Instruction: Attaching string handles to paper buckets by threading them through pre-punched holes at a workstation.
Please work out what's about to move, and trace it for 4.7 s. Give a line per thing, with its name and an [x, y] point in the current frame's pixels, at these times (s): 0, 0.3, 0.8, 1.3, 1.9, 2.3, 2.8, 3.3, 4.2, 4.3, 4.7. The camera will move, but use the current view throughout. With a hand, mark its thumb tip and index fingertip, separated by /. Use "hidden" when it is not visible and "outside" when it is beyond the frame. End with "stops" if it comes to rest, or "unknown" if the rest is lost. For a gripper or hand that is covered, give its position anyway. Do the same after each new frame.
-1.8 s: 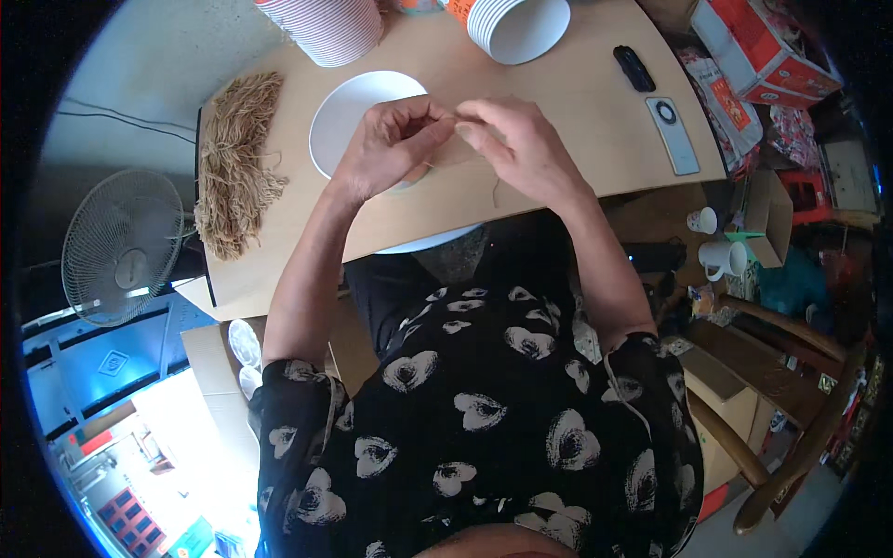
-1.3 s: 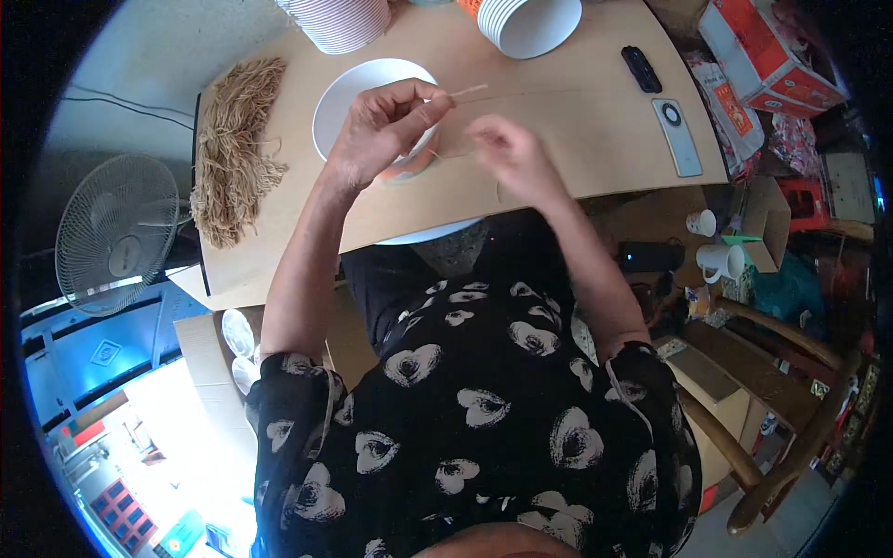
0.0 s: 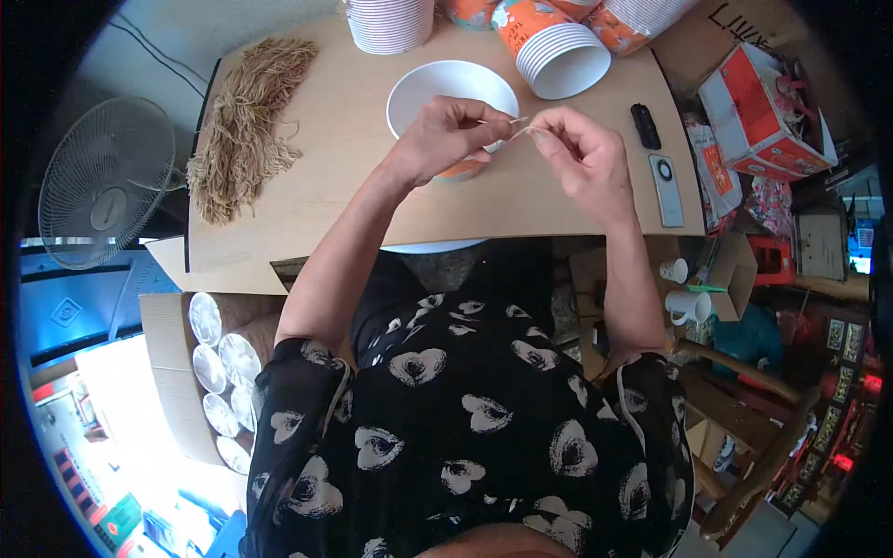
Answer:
tan string handle: [523, 130] [528, 126] [500, 144] [493, 138] [481, 131] [483, 127] [471, 125] [468, 133] [482, 141] stops
left hand: [506, 127]/[511, 129] [515, 140]/[523, 147] [467, 134]/[471, 142] [467, 138]/[472, 142] [452, 146]/[467, 137] [458, 144]/[462, 137] [456, 143]/[463, 124] [453, 140]/[461, 131] [460, 144]/[461, 141] stops
right hand: [540, 133]/[537, 134] [543, 111]/[540, 112] [511, 146]/[499, 114] [493, 139]/[486, 126] [488, 128]/[488, 122] [491, 128]/[489, 125] [477, 121]/[474, 117] [472, 136]/[471, 135] [473, 142]/[471, 147] stops

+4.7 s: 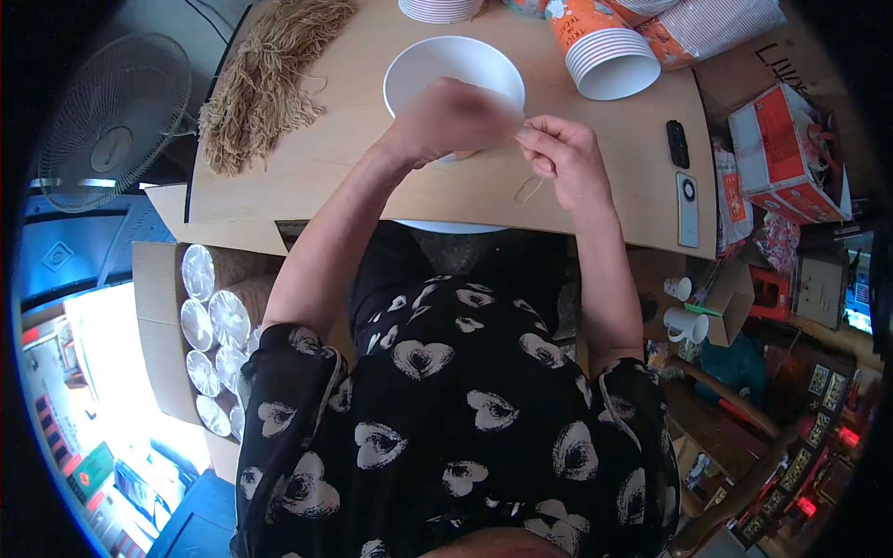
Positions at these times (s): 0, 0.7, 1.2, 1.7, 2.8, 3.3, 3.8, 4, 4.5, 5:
tan string handle: [523, 131] [523, 119] [532, 119] [531, 123] [529, 131] [529, 130] [528, 134] [525, 136] [497, 137] [518, 137]
left hand: [503, 133]/[505, 127] [505, 138]/[514, 117] [513, 122]/[514, 126] [514, 121]/[513, 135] [488, 131]/[503, 129] [486, 141]/[496, 136] [489, 144]/[494, 125] [487, 146]/[490, 129] [484, 147]/[485, 129] [483, 146]/[496, 124]
right hand: [521, 131]/[520, 138] [537, 121]/[539, 119] [542, 121]/[539, 115] [545, 120]/[536, 107] [531, 133]/[533, 129] [522, 129]/[516, 127] [505, 129]/[499, 136] [501, 133]/[497, 141] [506, 126]/[499, 137] [539, 121]/[535, 134]

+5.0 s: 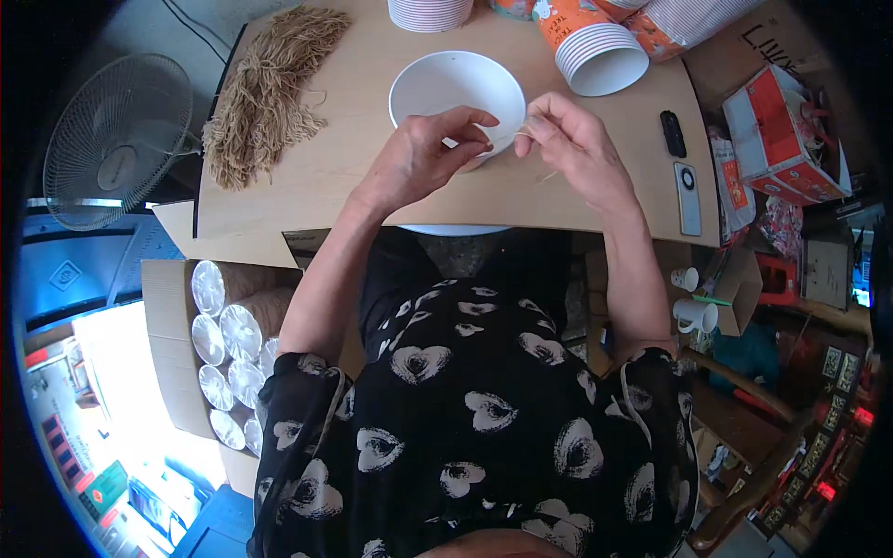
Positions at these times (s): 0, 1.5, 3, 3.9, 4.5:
tan string handle: [513, 135] [495, 140] stops
left hand: [481, 147]/[492, 124] [480, 149]/[478, 144] stops
right hand: [532, 119]/[529, 131] [508, 129]/[499, 135] [495, 136]/[490, 140] [499, 151]/[502, 143] [499, 149]/[495, 147]

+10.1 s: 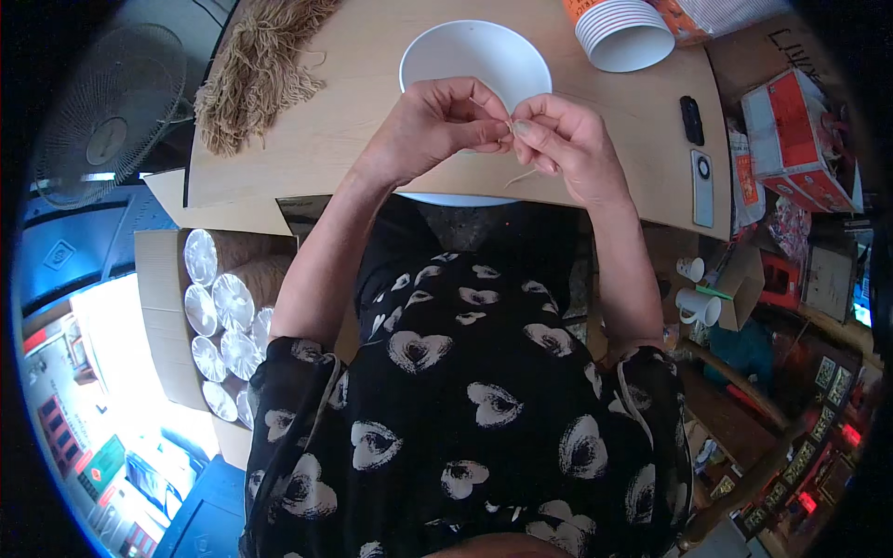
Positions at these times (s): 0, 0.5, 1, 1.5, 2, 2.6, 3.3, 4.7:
right hand: [520, 123]/[513, 125] [521, 125]/[517, 130] [534, 115]/[519, 119] [541, 113]/[528, 118] [525, 120]/[517, 116] [531, 113]/[512, 113] [529, 112]/[519, 123] [537, 120]/[527, 119]

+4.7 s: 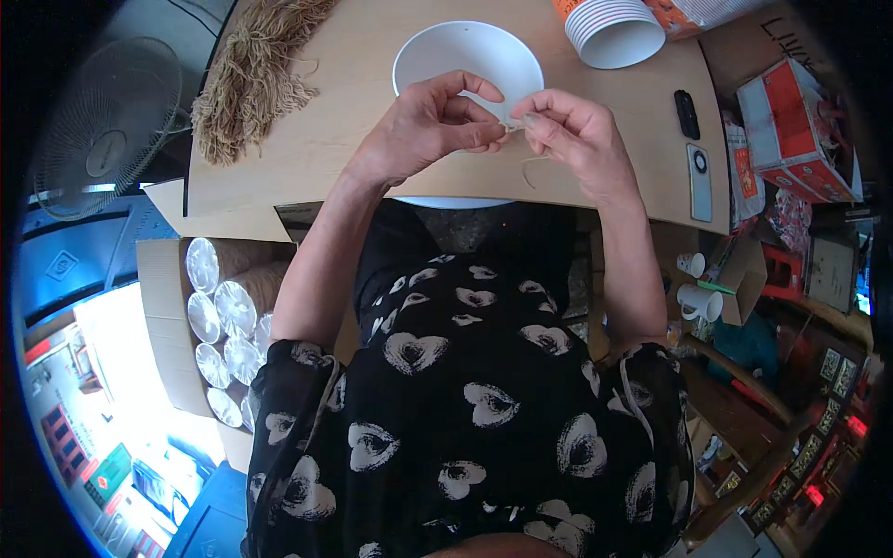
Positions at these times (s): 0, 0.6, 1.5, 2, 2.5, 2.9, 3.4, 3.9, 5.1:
orange paper bucket with white inside: [467, 81] [467, 81] [467, 81] [467, 81] [467, 81] [467, 81] [467, 81] [467, 81] [393, 63]
tan string handle: [513, 128] [513, 127] [508, 126] [515, 130] [525, 123] [534, 120] [558, 134] [585, 151] [563, 76]
left hand: [496, 130]/[499, 106] [495, 128]/[500, 103] [496, 130]/[505, 102] [496, 137]/[514, 99] [496, 136]/[519, 87] [513, 142]/[526, 97] [528, 142]/[529, 128] [502, 140]/[505, 134] [535, 134]/[538, 112]
right hand: [526, 119]/[516, 119] [527, 118]/[517, 122] [519, 122]/[513, 123] [527, 121]/[522, 127] [542, 117]/[538, 123] [552, 115]/[547, 112] [580, 141]/[579, 141] [650, 184]/[645, 176] [632, 119]/[628, 89]

